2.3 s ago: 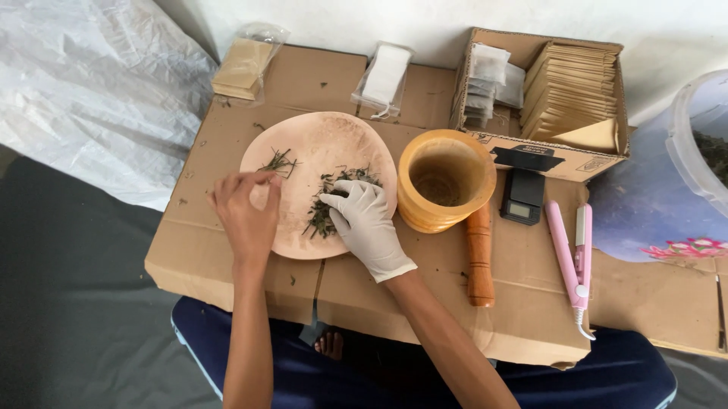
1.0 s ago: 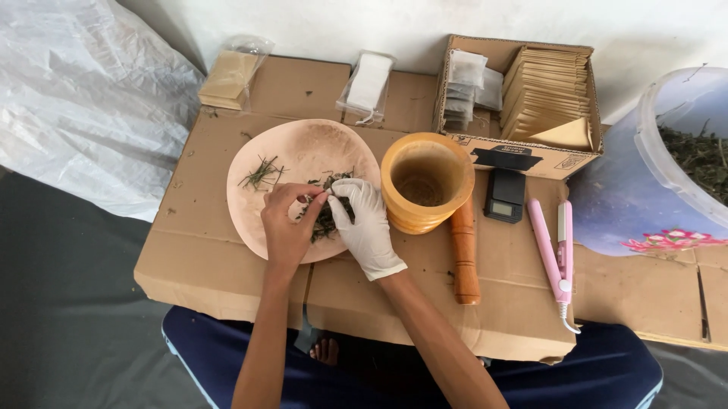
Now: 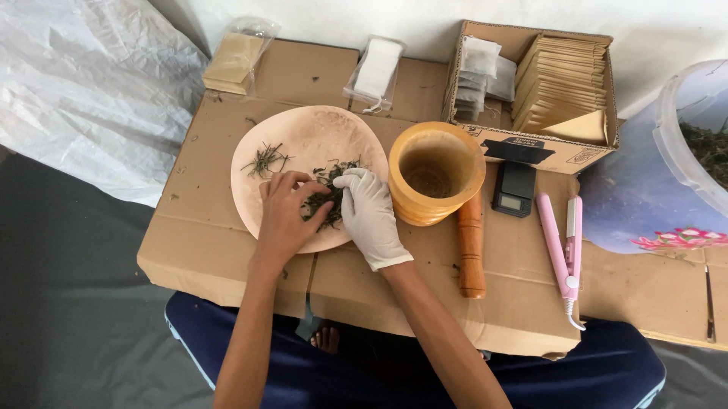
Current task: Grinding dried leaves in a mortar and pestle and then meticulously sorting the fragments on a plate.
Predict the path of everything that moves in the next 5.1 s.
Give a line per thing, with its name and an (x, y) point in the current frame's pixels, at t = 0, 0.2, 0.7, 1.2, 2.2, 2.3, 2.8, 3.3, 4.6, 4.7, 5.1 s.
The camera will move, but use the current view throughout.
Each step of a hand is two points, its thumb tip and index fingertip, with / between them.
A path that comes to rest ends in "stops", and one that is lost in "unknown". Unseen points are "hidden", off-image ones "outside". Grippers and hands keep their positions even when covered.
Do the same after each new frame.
left hand: (330, 202)/(327, 194) (330, 202)/(329, 199) (322, 190)/(320, 186) (314, 189)/(308, 186) (313, 188)/(309, 182) (316, 189)/(311, 184) (316, 187)/(310, 179) (307, 185)/(297, 183) (326, 193)/(321, 187) (322, 191)/(319, 188) (310, 193)/(306, 191)
right hand: (344, 190)/(336, 182) (345, 191)/(335, 182) (322, 197)/(322, 182) (334, 189)/(331, 180) (325, 195)/(324, 189) (320, 199)/(323, 190) (326, 193)/(328, 189) (326, 196)/(329, 195) (336, 194)/(331, 182) (334, 197)/(330, 186) (328, 204)/(335, 196)

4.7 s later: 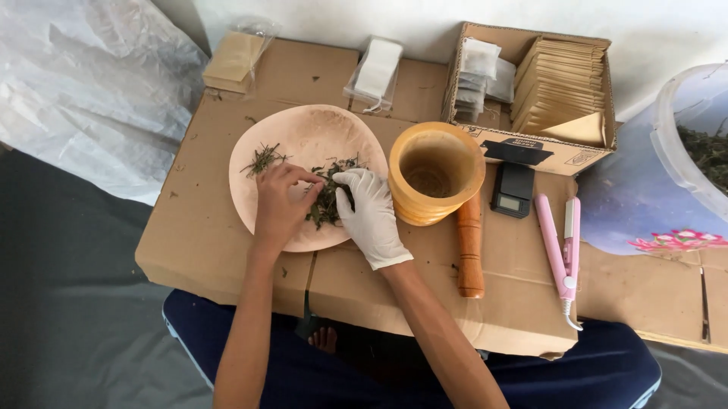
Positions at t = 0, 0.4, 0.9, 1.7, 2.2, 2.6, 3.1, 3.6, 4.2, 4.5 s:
left hand: (325, 186)/(322, 184) (313, 188)/(309, 187) (339, 207)/(316, 183) (313, 186)/(311, 186) (313, 186)/(312, 185) (314, 185)/(316, 186) (310, 186)/(311, 186) (299, 187)/(300, 186) (309, 190)/(310, 187) (311, 190)/(311, 189)
right hand: (336, 193)/(333, 182) (331, 200)/(338, 192) (333, 190)/(336, 182) (337, 186)/(339, 179) (331, 200)/(320, 173) (326, 189)/(324, 182) (327, 187)/(325, 182) (329, 185)/(327, 183) (330, 192)/(322, 174) (324, 193)/(322, 189)

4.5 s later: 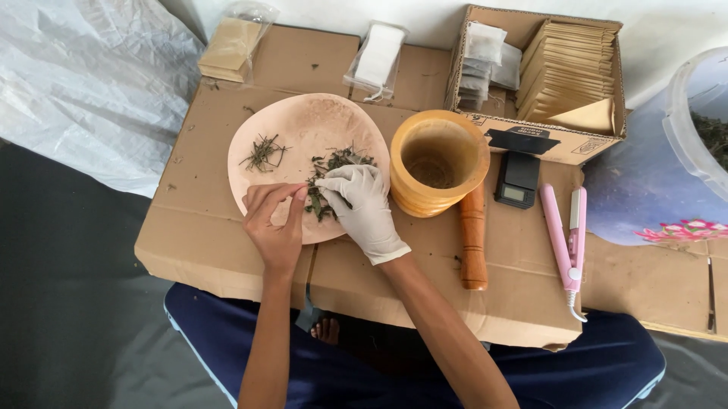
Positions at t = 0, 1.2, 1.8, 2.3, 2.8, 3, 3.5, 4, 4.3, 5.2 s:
wooden mortar: (438, 164) (438, 164) (438, 164) (438, 164) (438, 164) (439, 168) (461, 165) stops
left hand: (306, 185)/(306, 184) (243, 153)/(238, 151) (336, 196)/(323, 188) (331, 191)/(329, 190) (268, 161)/(265, 160) (271, 159)/(268, 158) (267, 159)/(267, 156) (286, 166)/(283, 163) (316, 170)/(314, 164) (329, 180)/(323, 176)
right hand: (320, 187)/(318, 183) (330, 180)/(322, 163) (333, 180)/(327, 164) (332, 186)/(326, 168) (337, 182)/(335, 156) (345, 176)/(343, 149) (364, 168)/(362, 147) (349, 165)/(343, 139) (359, 169)/(351, 139) (365, 168)/(355, 135)

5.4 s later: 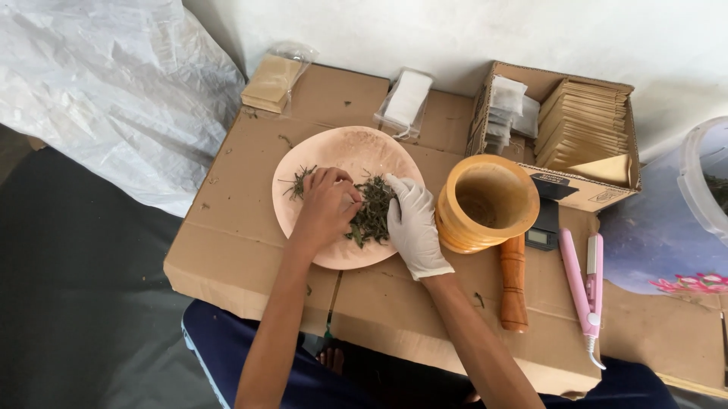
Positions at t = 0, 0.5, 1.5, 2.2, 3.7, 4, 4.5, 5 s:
left hand: (363, 209)/(357, 205) (364, 195)/(359, 187) (358, 206)/(358, 203) (313, 189)/(313, 187) (378, 210)/(376, 210) (376, 208)/(375, 209) (371, 205)/(366, 199) (373, 205)/(373, 209)
right hand: (393, 202)/(386, 171) (389, 201)/(392, 187) (379, 202)/(375, 194) (384, 201)/(379, 183) (384, 207)/(378, 195) (382, 205)/(380, 199) (383, 200)/(383, 194) (380, 202)/(376, 197)

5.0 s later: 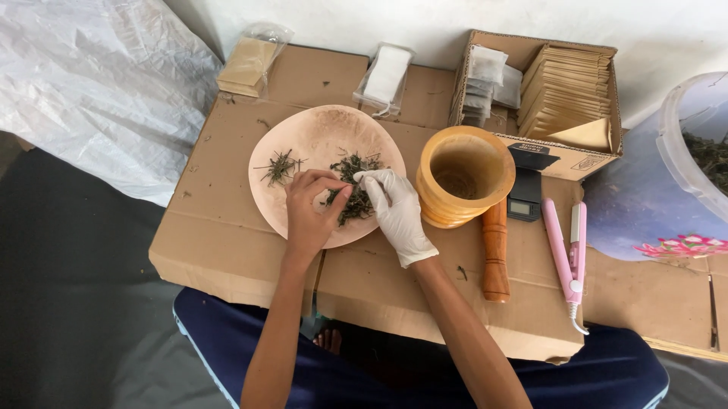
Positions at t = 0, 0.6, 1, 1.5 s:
left hand: (351, 185)/(351, 188) (279, 169)/(276, 168) (298, 185)/(292, 167) (345, 199)/(344, 191)
right hand: (359, 181)/(354, 177) (364, 183)/(358, 177) (357, 209)/(352, 197) (347, 198)/(343, 190)

